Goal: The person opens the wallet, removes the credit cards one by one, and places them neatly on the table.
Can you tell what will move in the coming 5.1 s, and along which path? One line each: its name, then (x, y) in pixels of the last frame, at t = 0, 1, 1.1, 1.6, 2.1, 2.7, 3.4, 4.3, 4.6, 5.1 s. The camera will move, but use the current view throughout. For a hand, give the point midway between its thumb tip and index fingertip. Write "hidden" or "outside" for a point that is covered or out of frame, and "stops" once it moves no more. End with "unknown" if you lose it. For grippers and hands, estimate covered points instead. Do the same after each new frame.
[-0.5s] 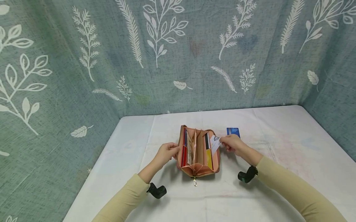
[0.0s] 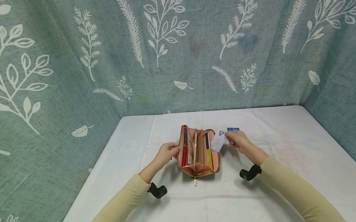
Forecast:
white credit card: (218, 141) (235, 134) (237, 134) (247, 132) (253, 134) (253, 133) (250, 134) stops
right hand: (219, 137) (237, 130) (240, 130) (250, 129) (254, 131) (255, 131) (251, 131) (247, 129) (245, 126) (221, 132)

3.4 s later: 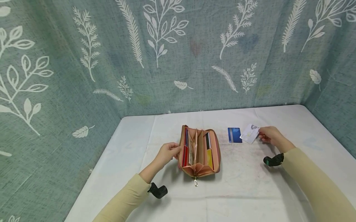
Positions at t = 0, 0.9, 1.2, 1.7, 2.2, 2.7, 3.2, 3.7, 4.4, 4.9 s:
right hand: (251, 131) (247, 129) (245, 126) (221, 132) (209, 151) (205, 156) (206, 154) (207, 157) (204, 161) (205, 165)

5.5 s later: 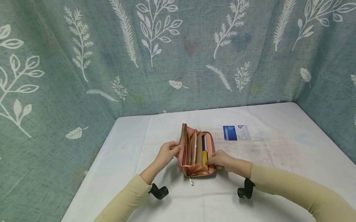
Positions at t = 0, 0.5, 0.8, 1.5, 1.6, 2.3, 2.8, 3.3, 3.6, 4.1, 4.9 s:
yellow credit card: (205, 159) (203, 158) (203, 158) (206, 159) (207, 159) (215, 151) (225, 142) (240, 134) (248, 130) (257, 128) (261, 130)
right hand: (201, 163) (199, 157) (199, 155) (203, 155) (204, 155) (215, 145) (222, 137) (238, 129) (246, 125) (256, 123) (260, 126)

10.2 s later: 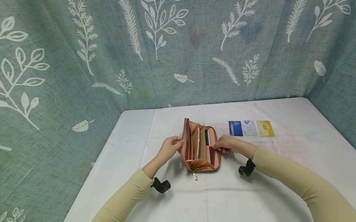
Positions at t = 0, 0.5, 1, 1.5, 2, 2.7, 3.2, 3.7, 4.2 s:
red credit card: (212, 156) (213, 156) (215, 154) (222, 144) (237, 141) (240, 150) stops
right hand: (209, 148) (213, 149) (216, 146) (225, 137) (239, 134) (239, 140) (237, 142) (233, 142) (233, 143)

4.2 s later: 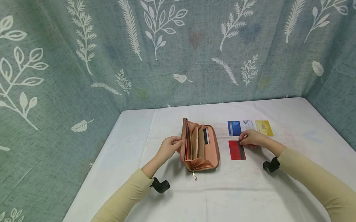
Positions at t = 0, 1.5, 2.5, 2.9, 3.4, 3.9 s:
right hand: (232, 143) (206, 143) (204, 144) stops

